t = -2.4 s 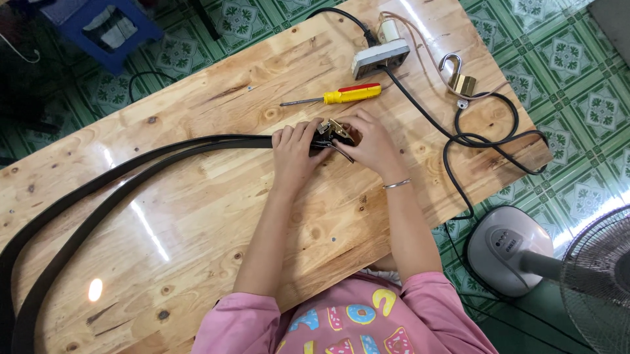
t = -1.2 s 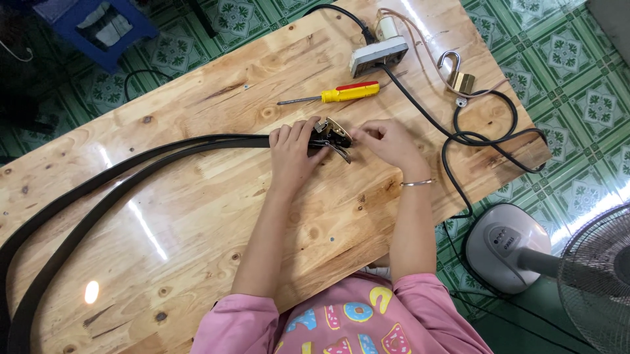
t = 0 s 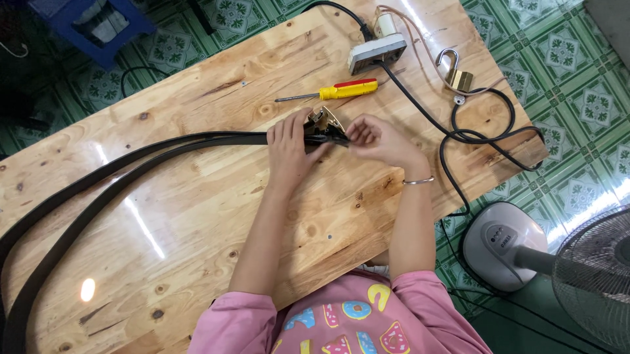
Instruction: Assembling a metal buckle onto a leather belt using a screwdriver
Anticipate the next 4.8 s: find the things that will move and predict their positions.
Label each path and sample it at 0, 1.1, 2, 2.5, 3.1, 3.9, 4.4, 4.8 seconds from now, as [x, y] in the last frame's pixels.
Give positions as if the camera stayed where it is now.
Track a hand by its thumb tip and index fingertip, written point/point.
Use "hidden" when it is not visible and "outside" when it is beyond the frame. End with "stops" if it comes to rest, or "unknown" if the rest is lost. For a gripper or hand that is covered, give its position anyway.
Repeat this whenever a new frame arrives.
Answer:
yellow and red screwdriver: [339, 91] [343, 83] [382, 103] [372, 111] [371, 115] [328, 114] [341, 131] [345, 128]
black belt with silver pin buckle: [173, 152] [170, 155] [165, 154] [165, 155] [164, 155] [158, 157] [160, 156] [164, 154]
pair of dark belts with gold and black buckles: [163, 145] [160, 147] [151, 149] stops
left hand: [329, 146]/[310, 107] [310, 135]/[308, 130] [305, 129]/[304, 126] [307, 133]/[308, 130] stops
right hand: [345, 156]/[346, 132] [357, 102]/[366, 88] [411, 99]/[406, 89] [400, 104]/[392, 96] [389, 108]/[393, 98] [312, 109]/[329, 90] [332, 128]/[353, 104] [335, 125]/[354, 102]

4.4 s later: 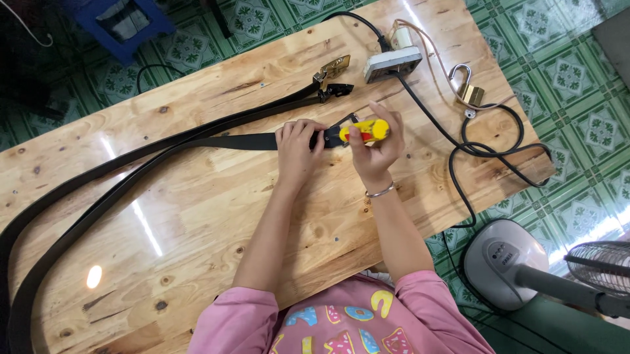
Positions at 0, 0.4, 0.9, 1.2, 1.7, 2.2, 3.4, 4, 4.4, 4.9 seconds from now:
yellow and red screwdriver: [360, 132] [365, 130] [363, 133] [364, 127] [363, 127] [359, 117] [354, 116] [358, 102] [351, 97] [345, 101]
right hand: [353, 128]/[374, 107] [355, 126]/[375, 105] [354, 130]/[371, 103] [362, 129]/[377, 97] [360, 129]/[376, 97] [349, 121]/[372, 85] [336, 125]/[379, 97] [350, 112]/[365, 85] [345, 114]/[359, 86] [329, 119]/[339, 96]

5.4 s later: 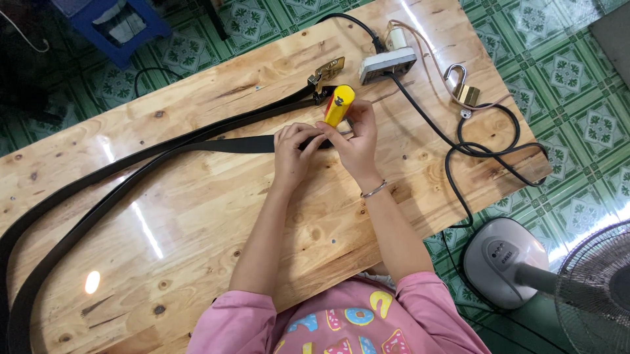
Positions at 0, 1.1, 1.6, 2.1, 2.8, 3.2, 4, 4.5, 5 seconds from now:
yellow and red screwdriver: [338, 106] [342, 100] [355, 104] [346, 102] [329, 111] [329, 101] [335, 99] [319, 105] [329, 103]
left hand: [324, 137]/[324, 134] [203, 252]/[221, 217] unknown
right hand: [317, 124]/[341, 108] [324, 116]/[339, 103] [330, 113]/[343, 90] [322, 117]/[339, 93] [312, 122]/[336, 99] [321, 123]/[340, 97] [326, 122]/[341, 92] [318, 127]/[326, 97] [323, 127]/[336, 97]

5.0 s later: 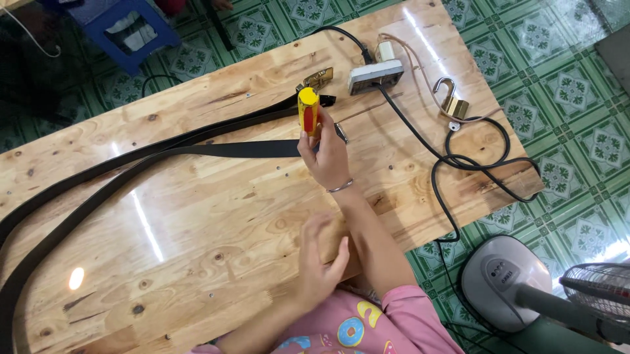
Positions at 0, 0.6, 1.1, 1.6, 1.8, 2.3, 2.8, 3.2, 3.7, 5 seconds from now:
yellow and red screwdriver: [309, 112] [302, 121] [299, 127] [318, 114] [321, 113] [320, 107] [314, 114] [325, 127] [314, 103] [326, 115]
black belt with silver pin buckle: [168, 152] [168, 152] [168, 152] [168, 152] [168, 152] [161, 151] [155, 153] stops
left hand: [350, 238]/[340, 217] [371, 212]/[371, 210] [380, 218]/[377, 208] [379, 211]/[371, 197] [392, 225]/[383, 218] [253, 148]/[255, 142] [268, 150]/[274, 147] [283, 154]/[289, 154] stops
right hand: [304, 135]/[316, 107] [302, 142]/[311, 115] [300, 143]/[307, 116] [312, 136]/[321, 112] [307, 130]/[323, 115] [309, 131]/[317, 104] [304, 135]/[317, 111] [297, 132]/[325, 119] [302, 127]/[316, 104] [305, 127]/[331, 105]

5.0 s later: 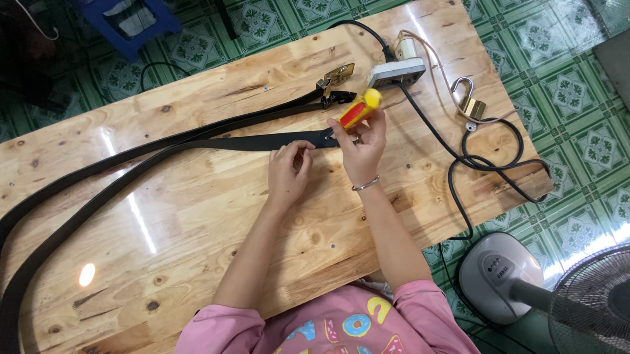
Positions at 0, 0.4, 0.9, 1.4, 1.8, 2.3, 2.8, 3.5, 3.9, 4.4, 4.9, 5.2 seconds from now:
yellow and red screwdriver: [355, 112] [355, 102] [363, 107] [361, 101] [358, 106] [365, 102] [370, 106] [366, 106] stops

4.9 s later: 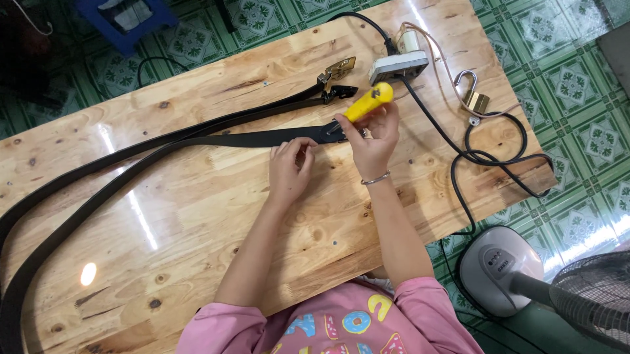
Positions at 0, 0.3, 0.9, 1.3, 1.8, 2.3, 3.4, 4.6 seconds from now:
yellow and red screwdriver: [364, 105] [364, 102] [363, 103] [360, 99] [364, 97] [372, 105] [435, 96] [439, 92]
black belt with silver pin buckle: [181, 144] [181, 144] [182, 145] [181, 144] [182, 146] [185, 148] [186, 145] [212, 152]
left hand: [308, 149]/[314, 148] [309, 149]/[315, 148] [310, 149]/[315, 148] [311, 149]/[315, 146] [328, 140]/[326, 132] [330, 138]/[331, 133] [335, 142]/[326, 141] outside
right hand: [335, 116]/[371, 96] [344, 116]/[360, 92] [341, 117]/[371, 99] [341, 116]/[365, 95] [344, 114]/[362, 96] [350, 114]/[367, 95] [418, 93]/[432, 87] [423, 91]/[439, 83]

